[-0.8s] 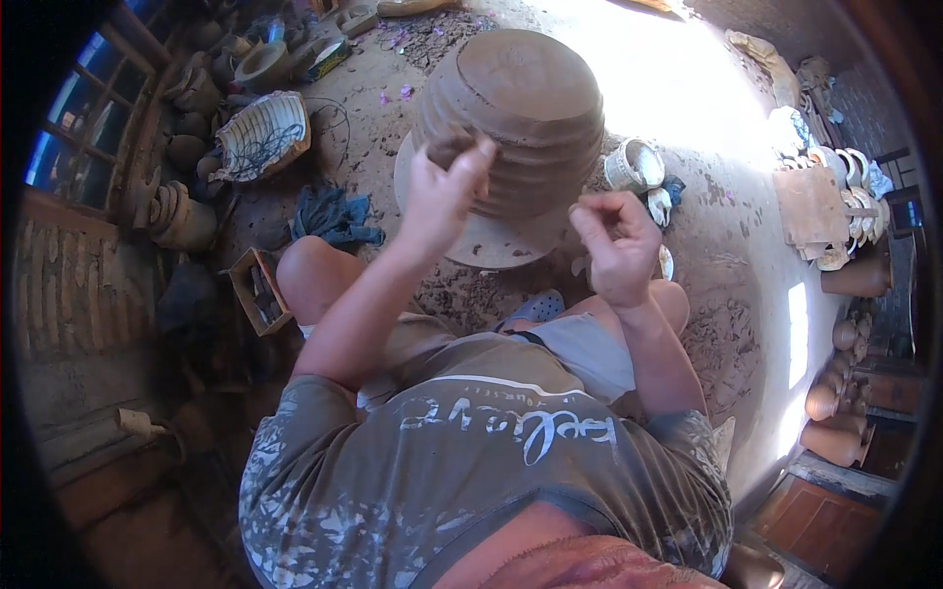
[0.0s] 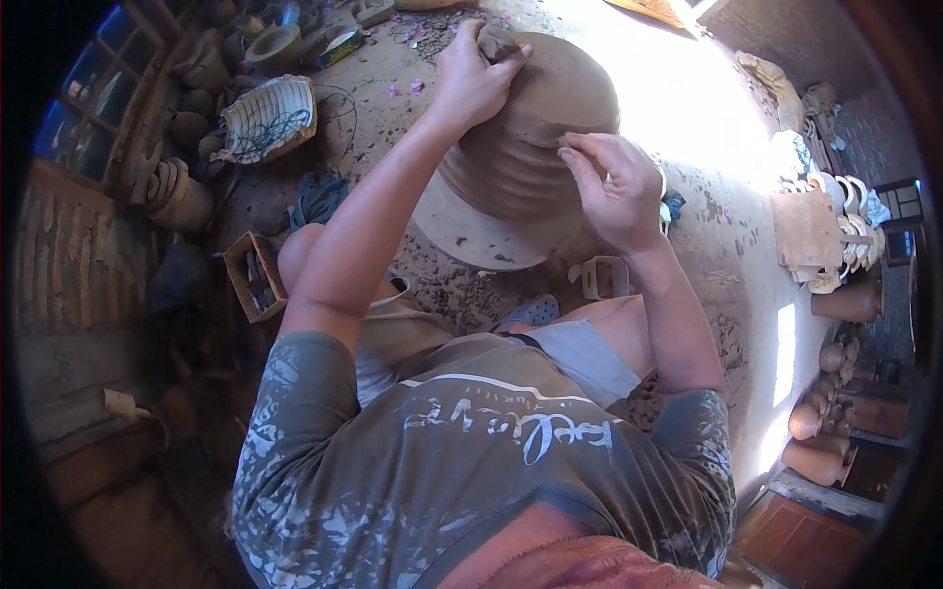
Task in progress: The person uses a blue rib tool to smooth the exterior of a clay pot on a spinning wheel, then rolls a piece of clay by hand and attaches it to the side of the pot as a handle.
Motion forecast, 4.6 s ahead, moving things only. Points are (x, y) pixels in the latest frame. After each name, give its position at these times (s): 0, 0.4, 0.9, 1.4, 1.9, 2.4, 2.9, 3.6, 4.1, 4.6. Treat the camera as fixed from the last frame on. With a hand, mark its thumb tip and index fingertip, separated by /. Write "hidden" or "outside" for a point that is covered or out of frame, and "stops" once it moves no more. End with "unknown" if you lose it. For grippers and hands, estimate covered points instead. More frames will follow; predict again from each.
lump of brown clay: (497, 44) (498, 41) (502, 34) (474, 48) (598, 293) (594, 238) (568, 265) (575, 265) (625, 287) (566, 247)
left hand: (529, 50)/(485, 29) (527, 50)/(495, 31) (524, 54)/(510, 28) (514, 58)/(512, 67) (589, 331)/(566, 332) (610, 244)/(567, 255) (577, 242)/(566, 269) (597, 248)/(595, 244) (643, 268)/(631, 271) (594, 239)/(574, 254)
right hand: (570, 153)/(572, 145) (532, 125)/(541, 127) (599, 144)/(606, 144) (755, 226)/(765, 226) (619, 301)/(606, 274) (618, 251)/(613, 224) (697, 331)/(697, 326) (571, 513)/(567, 511) (702, 333)/(704, 334) (582, 257)/(576, 236)

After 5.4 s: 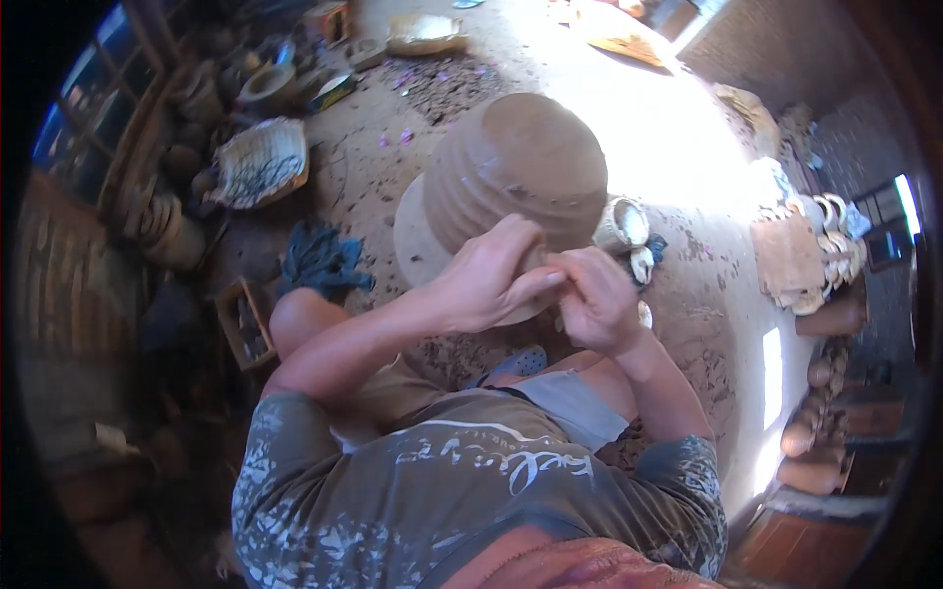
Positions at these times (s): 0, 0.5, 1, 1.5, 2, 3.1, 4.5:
ribbed clay pot: (517, 174) (517, 174) (517, 174) (517, 174) (517, 174) (512, 187) (529, 192)
round pottery wheel: (427, 247) (427, 247) (427, 247) (427, 247) (427, 247) (487, 297) (482, 294)
lump of brown clay: (539, 268) (544, 255) (457, 106) (458, 102) (464, 100) (478, 82) (454, 154)
left hand: (557, 276)/(539, 246) (544, 221)/(541, 231) (488, 107)/(454, 86) (503, 112)/(450, 85) (498, 118)/(462, 83) (501, 87)/(481, 75) (476, 155)/(445, 134)
right hand: (557, 279)/(556, 259) (582, 261)/(585, 248) (582, 241)/(583, 232) (546, 218)/(550, 209) (538, 208)/(544, 209) (563, 218)/(606, 198) (620, 184)/(616, 178)

